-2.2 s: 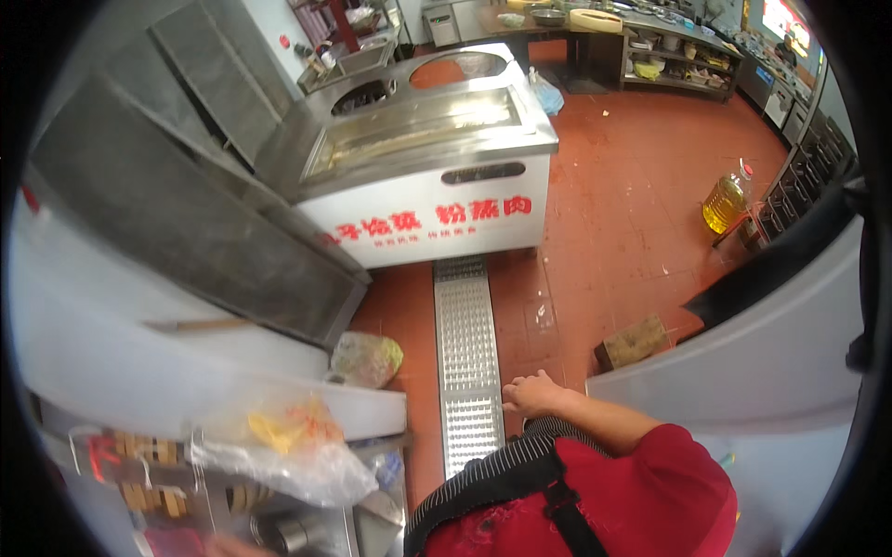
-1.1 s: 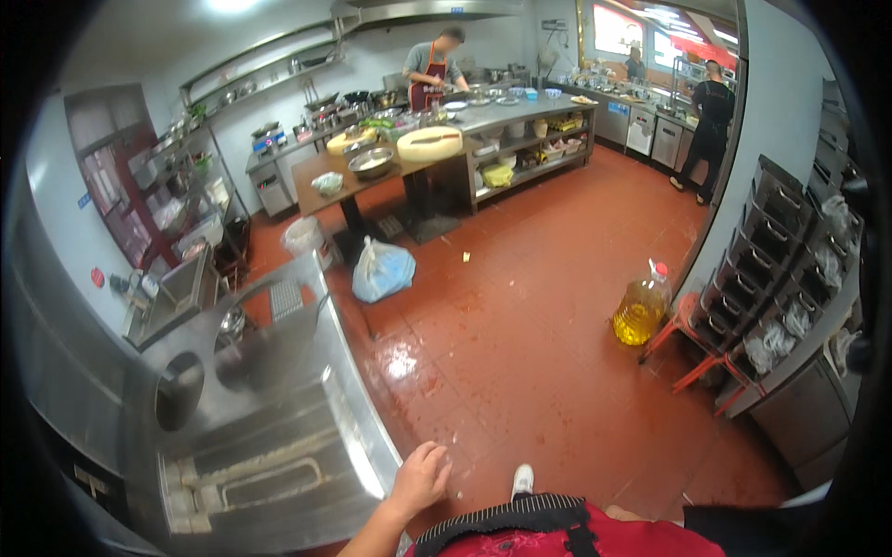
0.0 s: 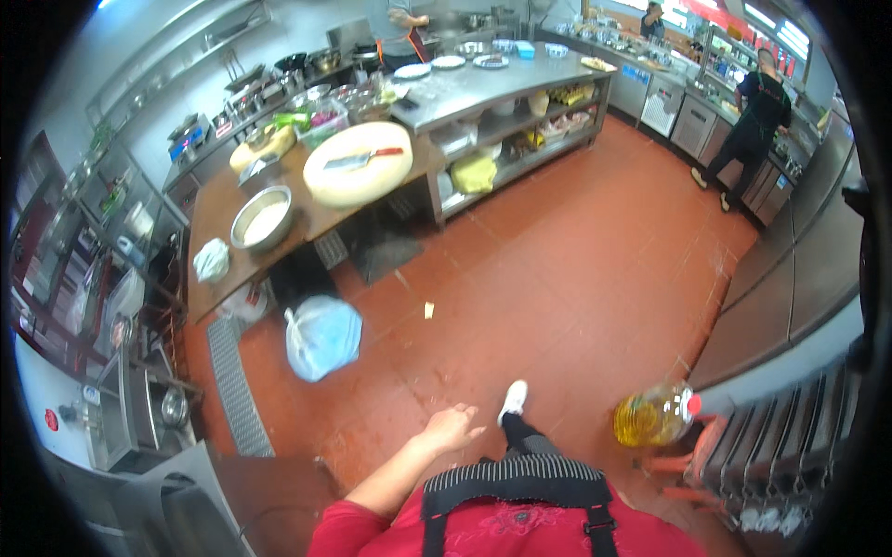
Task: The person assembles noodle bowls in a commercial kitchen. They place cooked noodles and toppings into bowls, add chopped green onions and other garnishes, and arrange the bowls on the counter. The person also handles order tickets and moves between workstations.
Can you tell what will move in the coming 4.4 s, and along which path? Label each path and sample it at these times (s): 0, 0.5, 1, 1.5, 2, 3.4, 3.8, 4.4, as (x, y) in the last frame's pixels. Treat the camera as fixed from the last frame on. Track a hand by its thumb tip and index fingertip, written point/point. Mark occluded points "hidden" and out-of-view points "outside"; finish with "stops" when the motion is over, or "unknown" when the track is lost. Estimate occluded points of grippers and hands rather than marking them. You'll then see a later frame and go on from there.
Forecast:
blue-rimmed plate of white tofu pieces: (447, 63) (447, 63) (447, 63) (447, 63) (447, 63) (463, 48) stops
blue-rimmed plate of brown blood curd slices: (491, 61) (491, 61) (491, 61) (491, 61) (491, 61) (505, 43) stops
left hand: (482, 429)/(472, 409) (482, 136)/(470, 138) (486, 51)/(483, 52) (515, 28)/(511, 30) (485, 18)/(482, 20) (471, 23)/(471, 25) (481, 23)/(482, 25) (495, 19)/(494, 20)
right hand: (621, 473)/(611, 469) (554, 151)/(557, 156) (551, 88)/(554, 92) (552, 48)/(553, 51) (509, 19)/(510, 23) (503, 20)/(502, 22) (510, 19)/(512, 20) (499, 18)/(499, 18)

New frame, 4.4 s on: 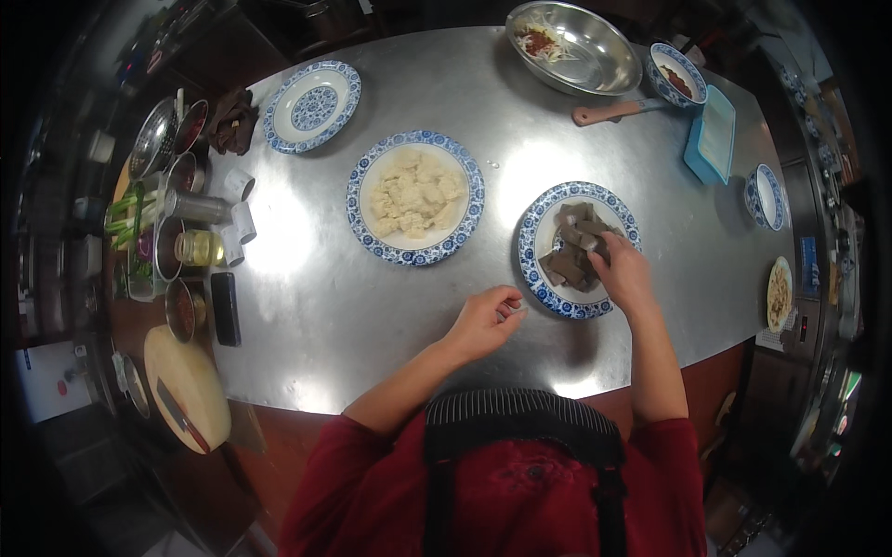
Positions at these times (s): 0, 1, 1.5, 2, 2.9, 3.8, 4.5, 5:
left hand: (521, 313)/(517, 297) (521, 270)/(519, 260) (594, 253)/(599, 232) (613, 257)/(616, 243) (614, 226)/(616, 219) (610, 236)/(599, 193) (615, 229)/(608, 191) (600, 266)/(591, 239)
right hand: (596, 254)/(604, 233) (578, 214)/(583, 208) (639, 250)/(644, 241) (645, 249)/(651, 242) (660, 249)/(661, 239) (641, 217)/(644, 211) (669, 218)/(668, 211) (658, 273)/(662, 263)

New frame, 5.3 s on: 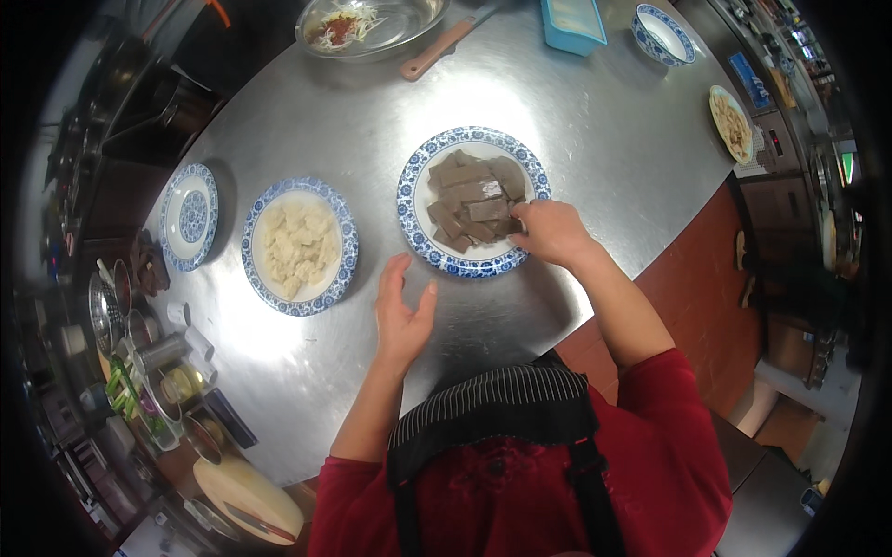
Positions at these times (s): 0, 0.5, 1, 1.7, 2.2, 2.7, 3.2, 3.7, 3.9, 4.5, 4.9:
blue-rimmed plate of brown blood curd slices: (474, 202) (474, 202) (474, 202) (467, 205) (466, 207) (448, 211) stops
left hand: (430, 288)/(407, 261) (396, 286)/(376, 260) (400, 281)/(380, 250) (417, 268)/(395, 239) (417, 263)/(392, 231) (413, 269)/(391, 233) (398, 272)/(375, 239) (411, 279)/(389, 244) (405, 272)/(382, 239) (376, 283)/(350, 255) (385, 279)/(361, 247)
right hand: (519, 236)/(522, 220) (496, 234)/(494, 228) (504, 184)/(505, 169) (521, 166)/(521, 165) (490, 188)/(495, 178) (467, 198)/(474, 186) (417, 210)/(421, 200) (409, 173)/(414, 162) (428, 201)/(434, 190) (383, 233)/(396, 226) (394, 234)/(404, 223)

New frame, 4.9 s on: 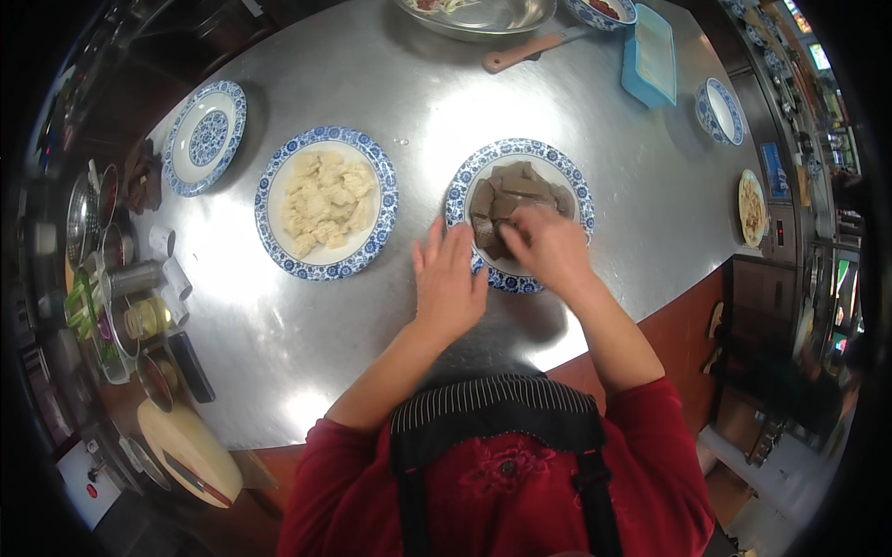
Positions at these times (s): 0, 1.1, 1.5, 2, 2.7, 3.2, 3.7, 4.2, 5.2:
blue-rimmed plate of white tofu pieces: (326, 202) (326, 202) (326, 202) (326, 202) (326, 202) (326, 202) (326, 202) (326, 202) (334, 228)
blue-rimmed plate of brown blood curd slices: (520, 214) (520, 214) (542, 219) (555, 256) (529, 244) (529, 244) (529, 244) (529, 244) (528, 293)
left hand: (480, 271)/(467, 229) (488, 264)/(477, 227) (498, 256)/(484, 231) (499, 297)/(480, 266) (473, 292)/(455, 261) (468, 287)/(450, 255) (474, 287)/(456, 255) (465, 290)/(444, 260) (306, 363)/(303, 348)
right hand: (511, 227)/(523, 219) (551, 231)/(568, 218) (618, 232)/(607, 225) (623, 257)/(618, 238) (600, 263)/(593, 256) (590, 217)/(581, 200) (578, 224)/(579, 219) (588, 227)/(593, 212) (564, 382)/(554, 364)

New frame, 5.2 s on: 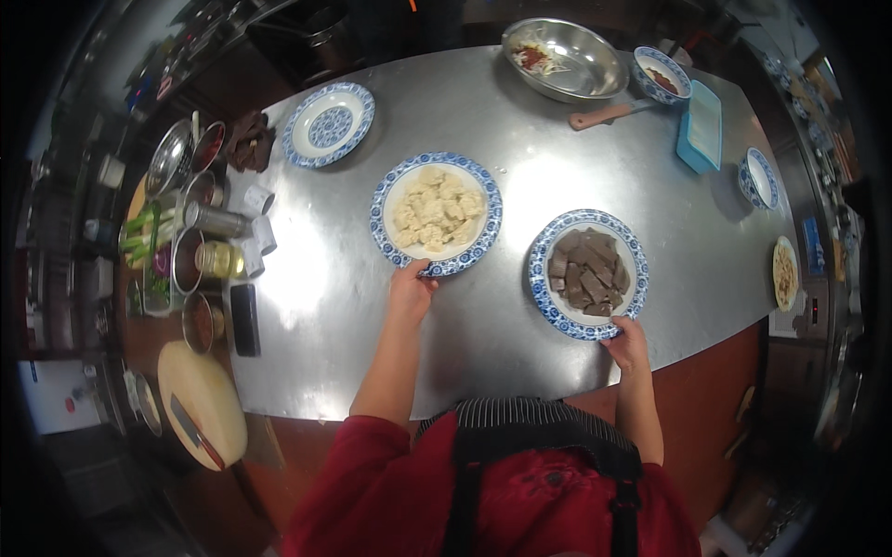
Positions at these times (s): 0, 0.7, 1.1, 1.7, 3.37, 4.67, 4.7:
blue-rimmed plate of white tofu pieces: (436, 213) (437, 245) (440, 274) (473, 379) (325, 504) (225, 540) (223, 539)
blue-rimmed plate of brown blood curd slices: (588, 274) (591, 268) (603, 301) (603, 301) (603, 301) hidden hidden
left hand: (424, 260)/(423, 253) (394, 286)/(396, 276) (381, 332)/(384, 311) (515, 483)/(509, 450) outside outside outside
right hand: (615, 319)/(608, 306) (606, 303)/(600, 302) (621, 342)/(620, 336) (724, 389)/(727, 377) outside outside outside

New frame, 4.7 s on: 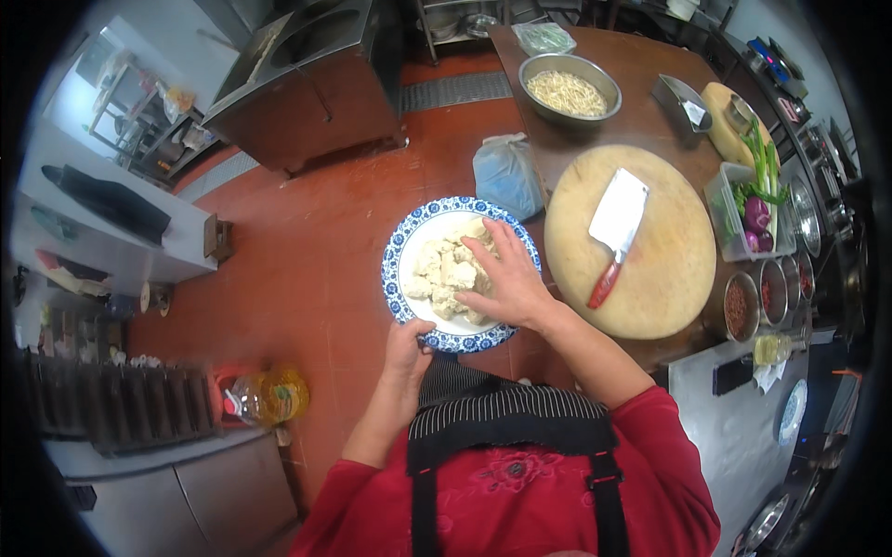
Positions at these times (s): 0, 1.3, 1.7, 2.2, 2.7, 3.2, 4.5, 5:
blue-rimmed plate of white tofu pieces: (461, 273) outside outside outside outside outside outside (410, 102)
left hand: (430, 324)/(434, 299) outside outside outside outside outside outside (406, 75)/(422, 90)
right hand: (464, 297)/(469, 242) outside outside outside outside outside (317, 25)/(324, 28) (338, 209)/(346, 221)

